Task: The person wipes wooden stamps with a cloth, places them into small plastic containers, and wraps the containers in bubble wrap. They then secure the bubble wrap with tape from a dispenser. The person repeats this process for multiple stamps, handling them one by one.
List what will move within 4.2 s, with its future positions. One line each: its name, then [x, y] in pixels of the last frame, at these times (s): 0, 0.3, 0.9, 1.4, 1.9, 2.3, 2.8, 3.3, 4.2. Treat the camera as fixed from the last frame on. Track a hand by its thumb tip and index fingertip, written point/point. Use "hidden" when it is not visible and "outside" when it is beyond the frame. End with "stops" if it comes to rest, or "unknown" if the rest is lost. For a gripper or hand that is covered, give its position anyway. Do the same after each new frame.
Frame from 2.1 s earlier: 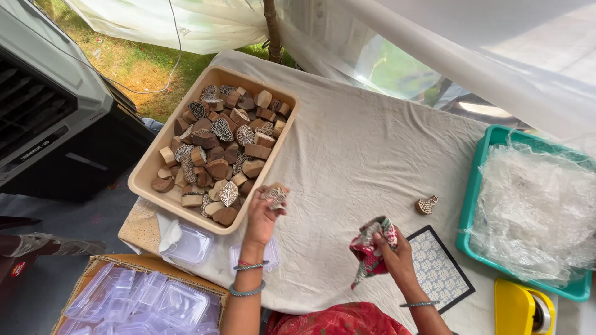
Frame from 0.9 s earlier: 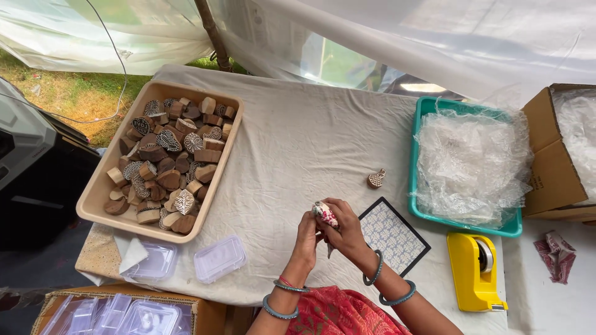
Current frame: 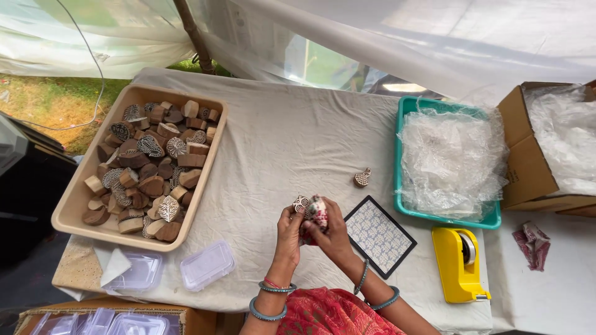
owl-shaped wooden stamp: [301, 205] [311, 216] [295, 205] [283, 213] [299, 217] [303, 203] [319, 194] [362, 157] [363, 157]
red floral cloth: [316, 216] [323, 224] [307, 247] [316, 238] [325, 226] [317, 229] [318, 249] [359, 263] [407, 211]
left hand: [300, 207]/[304, 205] [303, 208]/[308, 209] [294, 210]/[289, 210] [296, 210]/[281, 200] [310, 211]/[304, 206] [308, 204]/[303, 207] [308, 201]/[301, 206] [350, 164]/[345, 166] [302, 256]/[303, 255]
right hand: [311, 221]/[319, 195] [313, 228]/[317, 201] [320, 249]/[311, 233] [322, 240]/[318, 227] [318, 224]/[326, 215] [325, 235]/[327, 216] [322, 247]/[329, 243] [365, 272]/[367, 264] [388, 230]/[400, 209]

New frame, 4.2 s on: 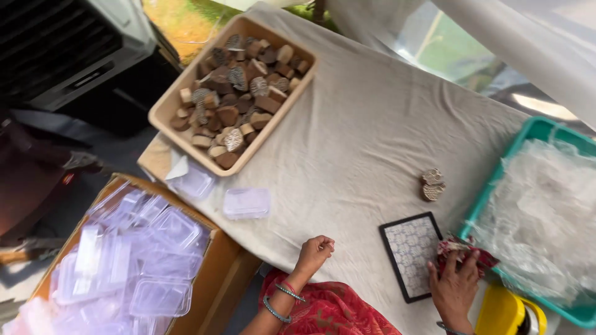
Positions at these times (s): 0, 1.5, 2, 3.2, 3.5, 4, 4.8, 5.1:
red floral cloth: [463, 255] [448, 257] [370, 193] [359, 216] [357, 182] [344, 197] [366, 193] [338, 202]
clear hinged plastic container: [247, 203] [373, 198] [369, 176] [359, 175] [380, 193] [362, 199] [360, 181] [361, 191]
left hand: [330, 245]/[332, 244] [358, 183]/[365, 182] [358, 178]/[371, 178] [345, 169]/[356, 164] [358, 205]/[366, 190] [334, 181]/[357, 183] [343, 179]/[360, 177] [329, 172]/[347, 164]
right hand: [430, 263]/[455, 249] [440, 269]/[450, 255] [365, 209]/[374, 199] [372, 210]/[369, 199] [354, 202]/[356, 180] [344, 212]/[347, 197] [362, 202]/[374, 183] [340, 213]/[340, 204]

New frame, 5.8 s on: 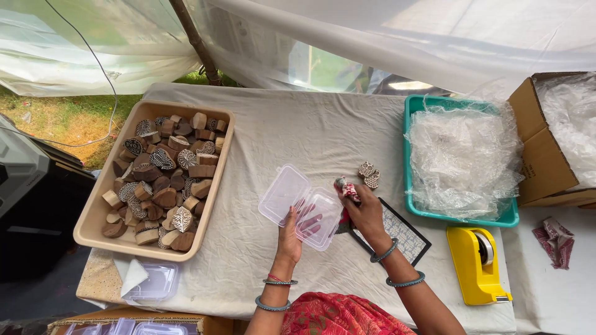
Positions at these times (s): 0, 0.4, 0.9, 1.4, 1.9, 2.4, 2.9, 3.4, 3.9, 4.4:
red floral cloth: [347, 195] [319, 196] [305, 237] [309, 251] [332, 223] [362, 217] [334, 264] [385, 234] [382, 231] [337, 212]
clear hinged plastic container: [301, 207] [292, 195] [290, 192] [298, 195] [295, 202] [327, 216] [296, 193] [320, 199] [304, 198] [293, 198]
black-bordered patterned mat: [391, 236] [391, 236] [391, 236] [391, 236] [391, 236] [391, 236] [391, 236] [383, 236] [370, 238] [328, 213]
left hand: [291, 207]/[303, 200] [294, 207]/[298, 196] [282, 200]/[291, 193] [292, 203]/[298, 199] [287, 207]/[295, 201] [321, 208]/[321, 199] [285, 196]/[285, 186] [309, 196]/[313, 192] [292, 195]/[297, 191] [282, 195]/[285, 191]
right hand: [336, 203]/[345, 194] [312, 211]/[304, 193] [302, 239]/[292, 223] [309, 240]/[308, 224] [333, 217]/[337, 201] [356, 193]/[345, 198] [320, 248]/[320, 253] [382, 227]/[393, 209] [376, 218]/[378, 210] [338, 198]/[336, 189]

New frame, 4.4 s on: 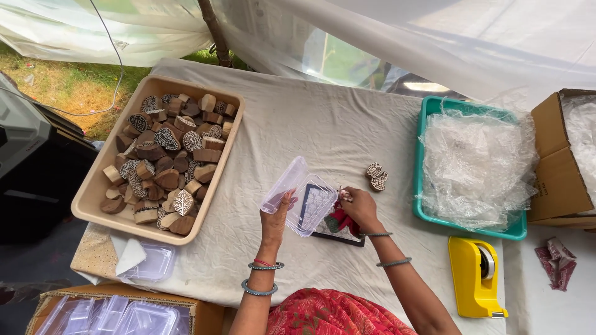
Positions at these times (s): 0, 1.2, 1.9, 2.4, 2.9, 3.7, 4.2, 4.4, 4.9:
owl-shaped wooden stamp: [374, 170] [374, 170] [374, 170] [374, 170] [374, 170] [374, 170] [369, 168] [371, 169] [338, 203]
peacock-shaped wooden stamp: [378, 182] [378, 182] [378, 182] [373, 180] [372, 193] [320, 198] stops
red floral cloth: [342, 214] [385, 264] [418, 248] stops
clear hinged plastic container: [300, 197] [325, 208] [330, 198] [332, 199] [332, 197] [335, 196] [334, 197] stops
left hand: [288, 194]/[291, 189] [313, 200]/[314, 199] [323, 219]/[309, 194] [321, 217]/[311, 196] [322, 216]/[310, 194] [321, 218]/[312, 194] [322, 217]/[311, 193] [321, 216]/[311, 193] [326, 214]/[313, 193]
right hand: [344, 200]/[342, 191] [386, 271]/[387, 250] [349, 206]/[353, 206] [365, 187]/[385, 169] [363, 203]/[377, 182] [324, 209]/[326, 197] [366, 174]/[379, 155] [366, 178]/[374, 157] [338, 213]/[336, 192]

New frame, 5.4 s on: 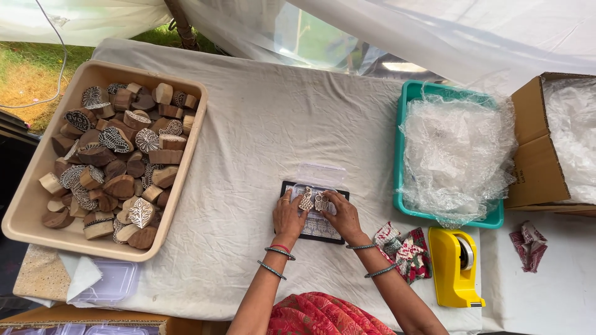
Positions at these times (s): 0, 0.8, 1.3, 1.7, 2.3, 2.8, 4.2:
left hand: [307, 212]/[301, 195] [299, 221]/[283, 193] [298, 208]/[297, 186] [299, 219]/[301, 183] [300, 217]/[301, 184] [301, 218]/[298, 183] [304, 217]/[291, 192]
right hand: [322, 213]/[324, 192] [348, 187]/[345, 167] [331, 220]/[331, 205] [329, 223]/[331, 208] [328, 223]/[336, 187] [327, 224]/[344, 186] [448, 204]/[472, 195]

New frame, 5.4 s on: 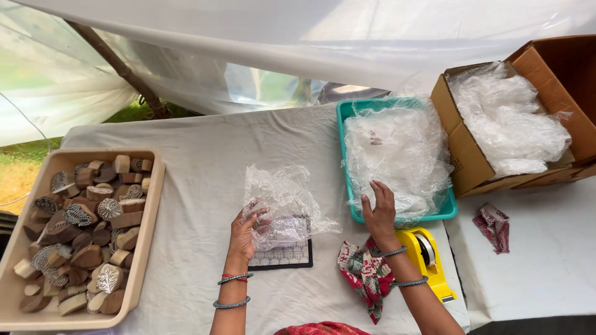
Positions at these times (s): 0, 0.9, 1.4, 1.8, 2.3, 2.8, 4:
bubble wrap sheet: [284, 205] [272, 227] [273, 225] [267, 222] [271, 223] [270, 234] [276, 248]
left hand: [256, 215]/[256, 201] [230, 251]/[228, 240] [230, 247]/[225, 234] [240, 240]/[222, 222] [262, 250]/[262, 207] [259, 257]/[257, 208] [262, 225]/[264, 194]
right hand: [361, 198]/[369, 184] [303, 204]/[306, 206] [314, 208]/[328, 197] [272, 246]/[283, 206] [282, 250]/[281, 204] [290, 255]/[287, 208] [278, 228]/[272, 207]

